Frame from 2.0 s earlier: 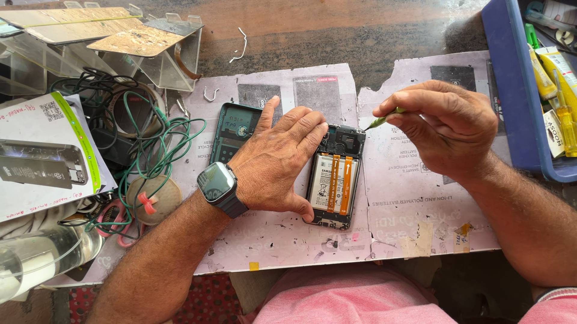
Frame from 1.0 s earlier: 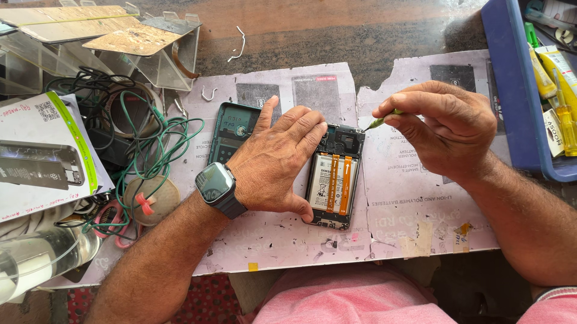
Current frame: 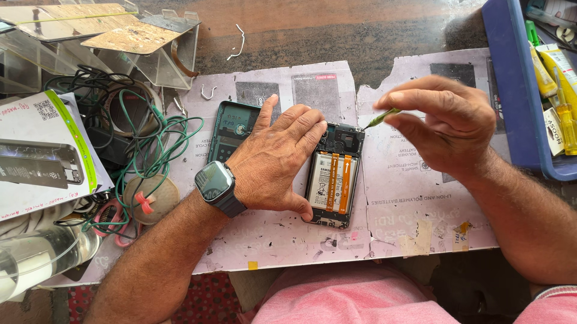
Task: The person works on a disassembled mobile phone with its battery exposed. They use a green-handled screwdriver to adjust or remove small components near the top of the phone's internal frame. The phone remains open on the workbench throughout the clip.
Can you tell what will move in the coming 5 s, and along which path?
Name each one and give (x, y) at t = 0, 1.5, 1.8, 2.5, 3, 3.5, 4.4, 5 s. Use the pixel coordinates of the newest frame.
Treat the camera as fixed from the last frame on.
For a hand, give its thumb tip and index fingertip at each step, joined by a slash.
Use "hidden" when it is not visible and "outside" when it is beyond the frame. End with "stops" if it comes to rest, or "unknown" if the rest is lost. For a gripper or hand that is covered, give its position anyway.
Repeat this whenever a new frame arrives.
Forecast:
green-handled screwdriver: (385, 115) (406, 99) (393, 127) (374, 112) (361, 111) (374, 109) (395, 87) (292, 122)
left hand: (307, 224)/(320, 124) (306, 224)/(321, 124) (306, 224)/(320, 123) (315, 222)/(327, 116) (315, 217)/(325, 114) (313, 213)/(327, 113) (309, 214)/(323, 111) (196, 11)/(185, 18)
right hand: (388, 122)/(393, 101) (400, 109)/(411, 70) (371, 133)/(368, 116) (369, 122)/(356, 99) (374, 124)/(363, 90) (377, 119)/(371, 79) (389, 104)/(390, 61) (300, 138)/(285, 102)

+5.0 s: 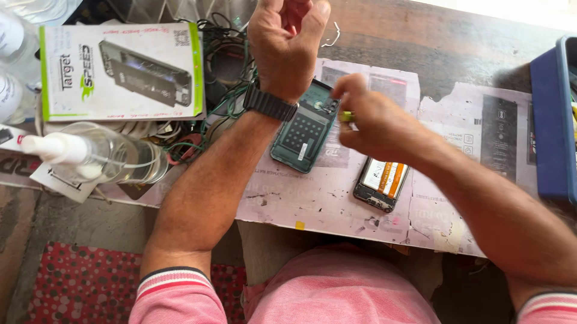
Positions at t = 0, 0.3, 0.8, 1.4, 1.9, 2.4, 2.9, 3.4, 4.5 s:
green-handled screwdriver: (346, 116) (321, 115) (464, 108) (413, 123) (408, 125) (399, 124) stops
left hand: (324, 1)/(314, 2) (343, 17)/(337, 22) (370, 148)/(376, 119) (367, 173)/(379, 119) stops
right hand: (349, 131)/(345, 98) (316, 122)/(312, 110) (441, 116)/(442, 105) (414, 132)/(442, 112) (410, 132)/(439, 114) (396, 131)/(413, 118) (400, 130)/(404, 115) (400, 133)/(406, 116) (404, 134)/(408, 119)

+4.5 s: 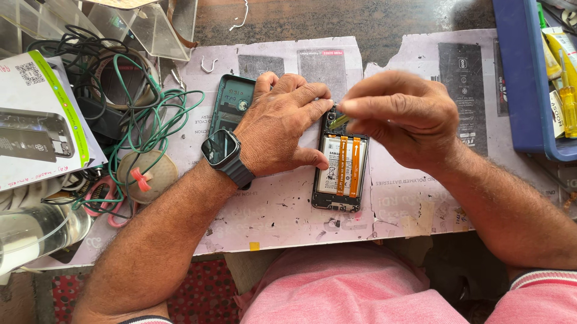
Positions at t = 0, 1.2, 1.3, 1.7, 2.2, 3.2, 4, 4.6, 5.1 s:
green-handled screwdriver: (343, 119) (342, 127) (343, 125) (341, 127) (337, 129) (342, 125) (337, 129) (346, 130) (348, 129)
left hand: (324, 171)/(331, 104) (327, 173)/(313, 110) stops
right hand: (351, 127)/(351, 112) (351, 134)/(349, 118) (352, 132)/(348, 117) (349, 137)/(347, 122) (347, 138)/(344, 123) (348, 134)/(344, 116) (344, 145)/(344, 122) (353, 147)/(352, 117) (355, 141)/(353, 117)

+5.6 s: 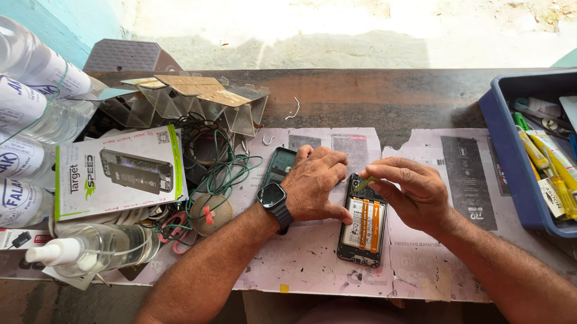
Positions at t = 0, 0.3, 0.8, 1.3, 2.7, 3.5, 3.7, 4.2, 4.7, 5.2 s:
green-handled screwdriver: (365, 184) (363, 187) (363, 178) (373, 167) (366, 169) (368, 169) (373, 164) (377, 164) stops
left hand: (352, 228)/(340, 177) (350, 228)/(340, 180) (346, 217)/(344, 173) (344, 192)/(353, 158) (346, 182)/(352, 161) (274, 174)/(278, 156) (268, 177)/(272, 163) (351, 216)/(342, 193) (349, 220)/(346, 192) (350, 219)/(346, 190)
right hand: (371, 190)/(367, 173) (370, 192)/(367, 177) (367, 182)/(364, 165) (382, 168)/(384, 149) (361, 159)/(359, 144) (364, 159)/(361, 142) (368, 155)/(371, 139) (386, 159)/(402, 145) stops

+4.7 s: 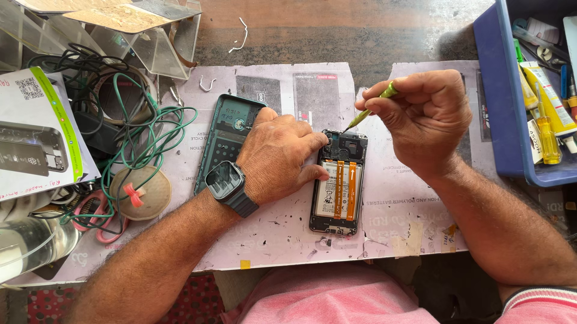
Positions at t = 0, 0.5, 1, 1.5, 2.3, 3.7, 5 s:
green-handled screwdriver: (370, 108) (367, 110) (360, 118) (349, 125) (354, 117) (356, 122) (354, 129)
left hand: (326, 181)/(322, 147) (327, 181)/(323, 145) (327, 180)/(323, 147) (325, 179)/(323, 144) (321, 178)/(318, 149) (327, 127)/(339, 118) (326, 111)/(347, 110)
right hand: (378, 102)/(402, 84) (373, 105)/(398, 86) (363, 118)/(375, 99) (349, 128)/(348, 113) (356, 125)/(355, 105) (362, 123)/(359, 110) (358, 136)/(358, 120)

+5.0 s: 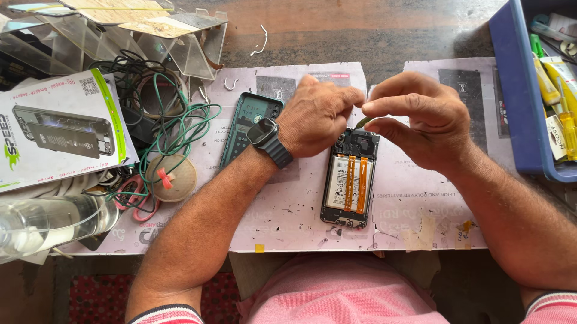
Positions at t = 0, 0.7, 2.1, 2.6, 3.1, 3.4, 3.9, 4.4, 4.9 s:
green-handled screwdriver: (365, 121) (362, 122) (368, 120) (367, 115) (361, 118) (365, 114) (378, 103) (394, 87) (414, 73)
left hand: (342, 108)/(362, 106) (349, 124)/(362, 117) (352, 120)/(365, 111) (349, 120)/(361, 109) (349, 121)/(353, 118) (348, 122)/(363, 108) (348, 123)/(366, 101) (355, 121)/(373, 96) (361, 122)/(372, 113)
right hand: (370, 128)/(368, 112) (369, 126)/(366, 116) (371, 127)/(370, 115) (369, 117)/(366, 104) (364, 123)/(360, 106) (366, 118)/(366, 98) (385, 99)/(388, 78) (399, 81)/(411, 60) (409, 71)/(428, 47)

